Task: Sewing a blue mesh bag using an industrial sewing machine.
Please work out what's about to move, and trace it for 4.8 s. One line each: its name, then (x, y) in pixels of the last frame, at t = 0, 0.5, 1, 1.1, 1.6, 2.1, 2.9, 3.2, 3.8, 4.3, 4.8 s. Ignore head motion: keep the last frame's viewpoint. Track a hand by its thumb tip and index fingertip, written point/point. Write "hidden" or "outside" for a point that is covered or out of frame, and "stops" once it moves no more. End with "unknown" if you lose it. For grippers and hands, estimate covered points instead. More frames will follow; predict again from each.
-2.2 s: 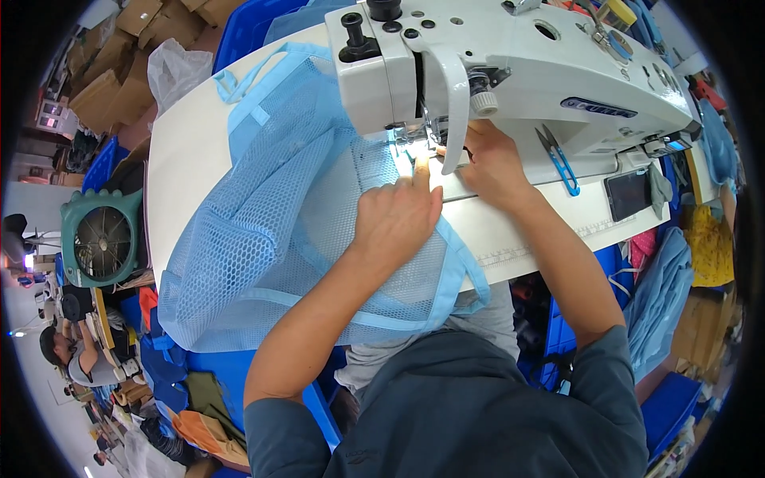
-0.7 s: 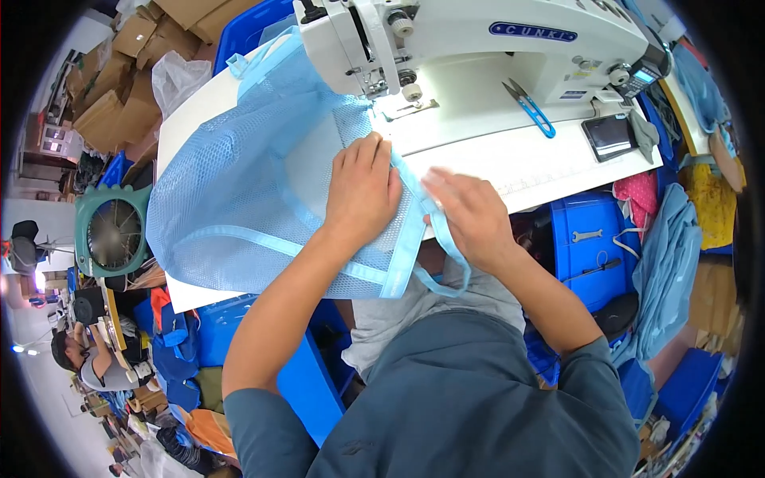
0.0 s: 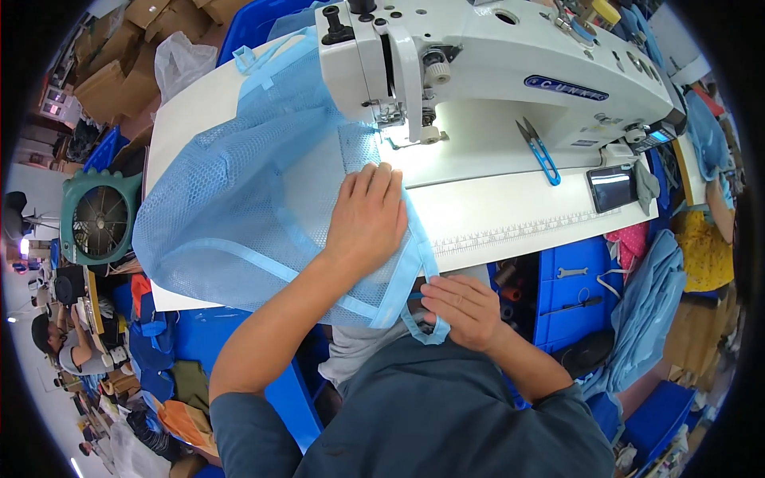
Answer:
light blue mesh bag: (269, 197) (266, 190) (261, 178) (261, 165) (258, 153) (257, 140) (259, 124) (258, 118) (255, 103) (256, 102) (254, 93)
left hand: (398, 204)/(398, 172) (397, 194)/(397, 163) (391, 182)/(392, 156) (396, 192)/(393, 163) (399, 205)/(392, 163) (394, 200)/(391, 166) (385, 190)/(388, 164) (389, 192)/(388, 165) (398, 189)/(389, 154) (395, 194)/(390, 165) (397, 199)/(391, 168)
right hand: (426, 313)/(426, 299) (422, 302)/(421, 289) (415, 296)/(412, 283) (412, 296)/(409, 284) unknown

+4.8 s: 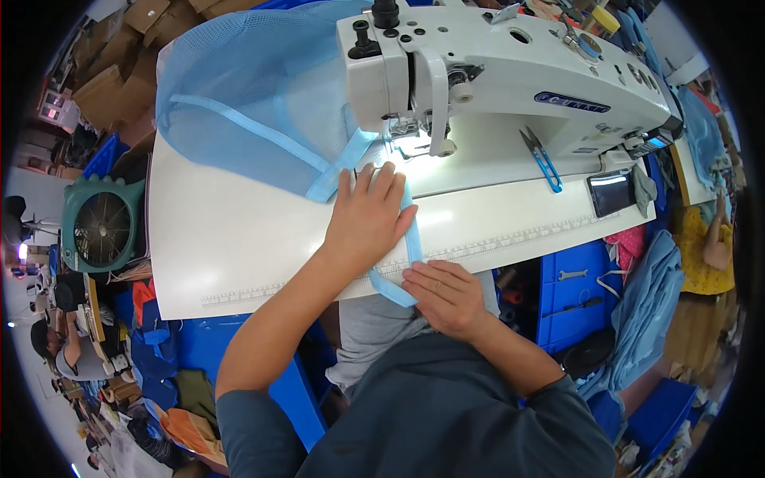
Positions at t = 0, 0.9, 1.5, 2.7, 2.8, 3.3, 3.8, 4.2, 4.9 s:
light blue mesh bag: (263, 102) (261, 100) (259, 97) (218, 205) (216, 203) (200, 198) (210, 178) (209, 184) (207, 197)
left hand: (405, 208)/(399, 177) (359, 80)/(361, 78) (344, 38)/(340, 44) (215, 220)/(218, 191) (215, 220)/(219, 190) (215, 150)/(222, 170) (275, 86)/(265, 97) (162, 105)/(178, 97) (125, 183)/(136, 155)
right hand: (420, 298)/(407, 284) (433, 276)/(428, 260) (454, 101)/(454, 91) (325, 178)/(323, 177) (312, 174)/(315, 156) (293, 201)/(278, 184) (294, 210)/(287, 194) (308, 175)/(291, 146) (323, 178)/(312, 154)

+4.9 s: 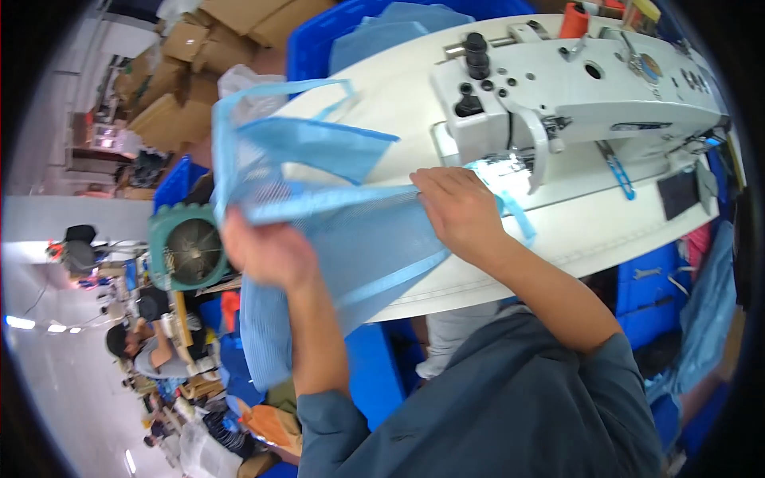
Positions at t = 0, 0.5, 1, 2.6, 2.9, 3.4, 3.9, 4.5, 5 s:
light blue mesh bag: (323, 227) (366, 255) (362, 252) (331, 188) (340, 201) (345, 204) (341, 201) (354, 223) (359, 204)
left hand: (234, 220)/(240, 192) (384, 318)/(387, 301) (278, 259)/(272, 243) (423, 218)/(439, 209) (440, 242)/(454, 223) (451, 247)/(458, 229) (400, 153)/(410, 136) (463, 217)/(455, 215) (489, 213)/(489, 190)
right hand: (429, 201)/(418, 179) (485, 245)/(466, 221) (499, 257)/(498, 222) (471, 217)/(474, 212) (485, 224)/(474, 197) (486, 235)/(472, 210) (478, 291)/(479, 284) (481, 317)/(479, 311) outside

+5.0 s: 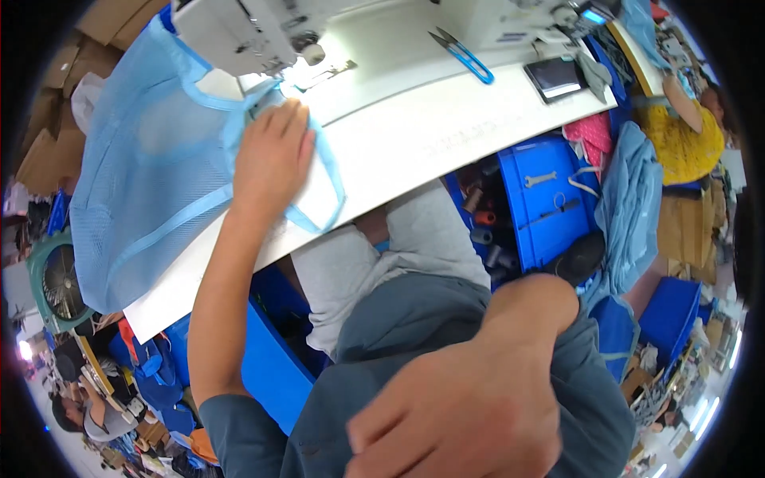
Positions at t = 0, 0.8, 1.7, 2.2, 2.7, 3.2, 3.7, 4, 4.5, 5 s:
light blue mesh bag: (161, 167) (149, 148) (106, 162) (139, 96) (146, 108) (154, 114) (166, 209) (166, 195) (156, 190) (153, 185)
left hand: (307, 136)/(303, 112) (306, 133)/(298, 108) (107, 215)/(109, 204) (207, 108)/(218, 89) (290, 167)/(295, 145) (300, 178)/(300, 164) (302, 181)/(293, 164) (299, 157)/(285, 122) (320, 164)/(308, 131) (317, 151)/(308, 119)
right hand: outside (345, 77)/(341, 69) (276, 217)/(287, 204) (339, 282)/(325, 260) (344, 243)/(325, 220) (347, 241)/(335, 234) (351, 272)/(333, 259) (365, 271)/(346, 256) (363, 274)/(343, 258) (362, 250)/(344, 237)

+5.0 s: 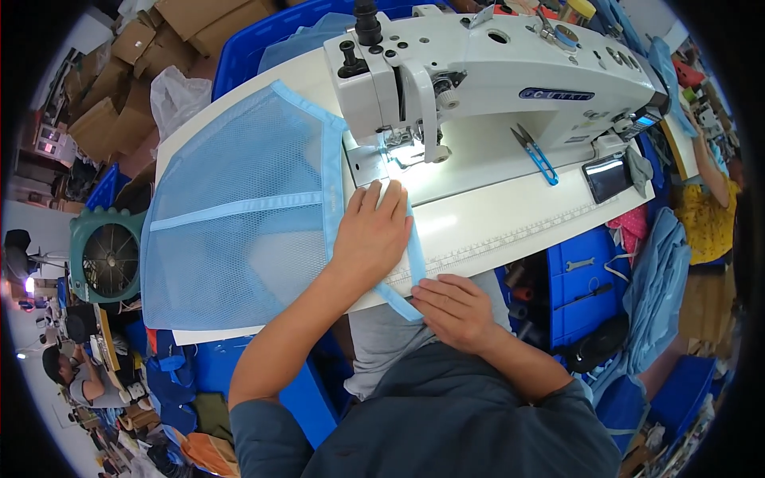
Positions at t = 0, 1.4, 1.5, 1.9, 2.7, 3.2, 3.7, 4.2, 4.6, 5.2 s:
light blue mesh bag: (245, 209) (247, 210) (246, 210) (249, 205) (258, 210) (253, 230) (266, 232) (266, 290) (302, 333) (309, 315)
left hand: (405, 220)/(402, 190) (404, 215)/(402, 189) (402, 213)/(402, 188) (373, 186)/(376, 174) (294, 167)/(323, 147) (288, 239)/(308, 220) (278, 310)/(288, 261) (200, 389)/(202, 351) (378, 314)/(379, 278) (414, 251)/(407, 213)
right hand: (428, 314)/(417, 301) (417, 259)/(416, 246) (416, 253)/(415, 242) (412, 234)/(408, 223) (415, 247)/(400, 229) (408, 247)/(396, 232) (410, 260)/(387, 237) (357, 286)/(336, 267) (410, 314)/(402, 295) (426, 340)/(412, 323)

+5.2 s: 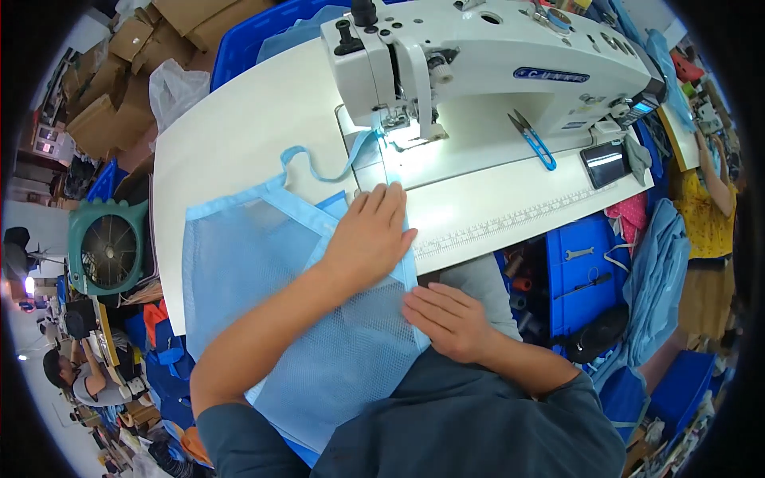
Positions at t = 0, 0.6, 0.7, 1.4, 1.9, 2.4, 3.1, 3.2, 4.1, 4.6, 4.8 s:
light blue mesh bag: (305, 299) (301, 288) (302, 287) (305, 273) (303, 261) (311, 257) (305, 264) (304, 261) (285, 223) (286, 225) (278, 216)
left hand: (410, 234)/(403, 197) (412, 211)/(402, 173) (410, 213)/(401, 176) (411, 210)/(403, 176) (408, 197)/(402, 170) (402, 193)/(399, 167) (342, 426)/(305, 378) (302, 414)/(269, 389) (326, 188)/(348, 174) (409, 247)/(407, 215) (402, 237)/(401, 206)
right hand: (423, 324)/(408, 307) (428, 303)/(418, 290) (428, 300)/(418, 287) (433, 277)/(422, 265) (438, 258)/(428, 251) (438, 255)/(430, 239) (401, 241)/(406, 210) (394, 228)/(388, 204) (430, 291)/(417, 275) (430, 301)/(423, 287) (428, 289)/(421, 278)

